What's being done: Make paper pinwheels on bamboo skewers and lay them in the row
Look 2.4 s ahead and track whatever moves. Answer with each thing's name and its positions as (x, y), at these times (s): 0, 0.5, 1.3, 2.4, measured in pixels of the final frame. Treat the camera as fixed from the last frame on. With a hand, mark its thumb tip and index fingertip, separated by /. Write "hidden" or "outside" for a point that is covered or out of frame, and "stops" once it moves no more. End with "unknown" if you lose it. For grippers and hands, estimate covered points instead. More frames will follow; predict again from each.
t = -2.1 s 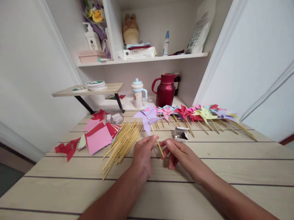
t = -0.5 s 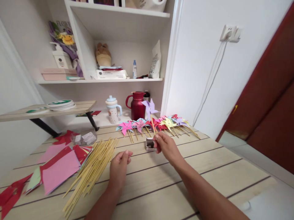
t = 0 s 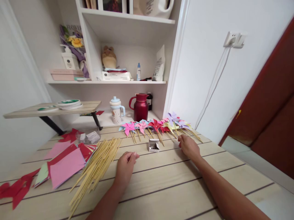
purple paper pinwheel on a bamboo skewer: (173, 121) (166, 125) (129, 121) hidden
right hand: (177, 140)/(178, 140) (176, 141)/(176, 146) (135, 142)/(134, 145) unknown

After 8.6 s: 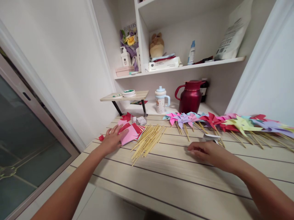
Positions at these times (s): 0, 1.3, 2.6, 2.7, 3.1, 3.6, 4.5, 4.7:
pink paper square with diagonal slits: (129, 135) (185, 116) (187, 134) (187, 134) (190, 133) (183, 130) (175, 128) (175, 128)
left hand: (119, 143)/(128, 132) (172, 137)/(178, 136) (186, 137)/(194, 136) (187, 138)/(195, 135) (186, 135)/(196, 133) (179, 130)/(183, 125) (171, 127)/(182, 123) (172, 127)/(183, 123)
right hand: (191, 152)/(189, 156) (188, 131)/(170, 135) (191, 134)/(188, 131) (193, 133)/(191, 132) (196, 132)/(192, 133) (197, 132)/(195, 130) (188, 141)/(182, 134) (188, 141)/(183, 134)

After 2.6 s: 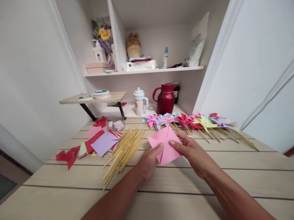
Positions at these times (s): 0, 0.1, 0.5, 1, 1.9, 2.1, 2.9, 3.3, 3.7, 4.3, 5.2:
pink paper square with diagonal slits: (165, 145) (164, 144) (167, 144) (161, 139) (157, 137) (157, 137) (158, 137) (160, 136) (160, 138) (161, 140) (170, 152)
left hand: (164, 143)/(171, 140) (165, 144)/(172, 139) (164, 141)/(173, 137) (157, 136)/(161, 129) (149, 133)/(159, 127) (150, 133)/(161, 127) (154, 135)/(165, 129) (161, 139)/(168, 134) (166, 144)/(170, 134) (167, 144)/(171, 139) (171, 149)/(176, 155)
right hand: (169, 140)/(165, 136) (170, 139)/(168, 137) (173, 137)/(169, 138) (173, 136)/(172, 133) (166, 147)/(160, 140) (166, 147)/(161, 140) (166, 143)/(164, 144) (167, 143)/(167, 146) (167, 144)/(168, 147) (166, 145)/(170, 147) (172, 145)/(171, 147)

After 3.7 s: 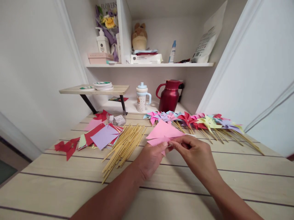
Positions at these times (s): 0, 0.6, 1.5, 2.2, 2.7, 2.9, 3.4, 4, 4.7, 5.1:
pink paper square with diagonal slits: (164, 134) (164, 137) (173, 149) (173, 137) (172, 138) (171, 138) (170, 140) (167, 139) (169, 139) (172, 138)
left hand: (171, 141)/(175, 131) (171, 142)/(175, 136) (175, 147)/(179, 153) (168, 137)/(167, 137) (170, 139)/(170, 142) (171, 141)/(171, 148) (167, 138)/(166, 142) (163, 137)/(164, 143) (165, 136)/(166, 143) (161, 131)/(167, 134)
right hand: (171, 141)/(171, 144) (170, 142)/(173, 144) (175, 143)/(175, 144) (174, 136)/(172, 136) (173, 137)/(171, 136) (172, 138)/(171, 135) (170, 139)/(169, 139) (170, 137)/(168, 146) (170, 138)/(168, 143) (171, 138)/(168, 142)

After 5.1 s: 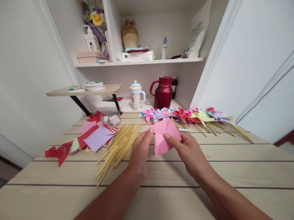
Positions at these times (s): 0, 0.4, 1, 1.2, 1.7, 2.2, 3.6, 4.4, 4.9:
pink paper square with diagonal slits: (165, 134) (164, 135) (150, 131) (150, 132) (153, 132) (155, 131) (166, 135) (173, 129) (166, 134)
left hand: (154, 129)/(161, 131) (163, 136)/(161, 141) (147, 129)/(147, 132) (149, 130)/(149, 134) (153, 132)/(153, 138) (157, 134)/(156, 139) (163, 140)/(166, 144) (152, 129)/(148, 126) (166, 137)/(165, 134)
right hand: (165, 134)/(163, 139) (164, 134)/(164, 141) (164, 141)/(167, 119) (159, 148)/(152, 137) (160, 144)/(157, 141) (164, 137)/(164, 140) unknown

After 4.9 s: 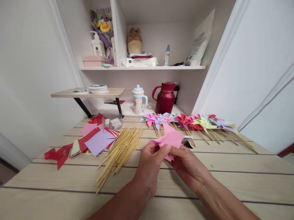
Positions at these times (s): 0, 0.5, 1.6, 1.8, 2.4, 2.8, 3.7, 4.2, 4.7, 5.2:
pink paper square with diagonal slits: (170, 140) (163, 144) (157, 144) (159, 142) (161, 142) (162, 142) (171, 147) (171, 148) (168, 143) (169, 140)
left hand: (170, 144)/(169, 140) (161, 141)/(161, 145) (158, 140)/(158, 142) (160, 141)/(161, 144) (162, 141)/(164, 144) (164, 141)/(165, 144) (169, 147)/(172, 148) (171, 148)/(171, 152) (148, 130)/(152, 130) (171, 143)/(168, 137)
right hand: (165, 144)/(164, 142) (163, 146)/(160, 142) (163, 151)/(161, 151) (164, 148)/(164, 150) (166, 146)/(168, 152) (166, 147)/(169, 154) (170, 151)/(167, 135) (168, 151)/(167, 149) (166, 146)/(166, 147) (168, 142)/(166, 141)

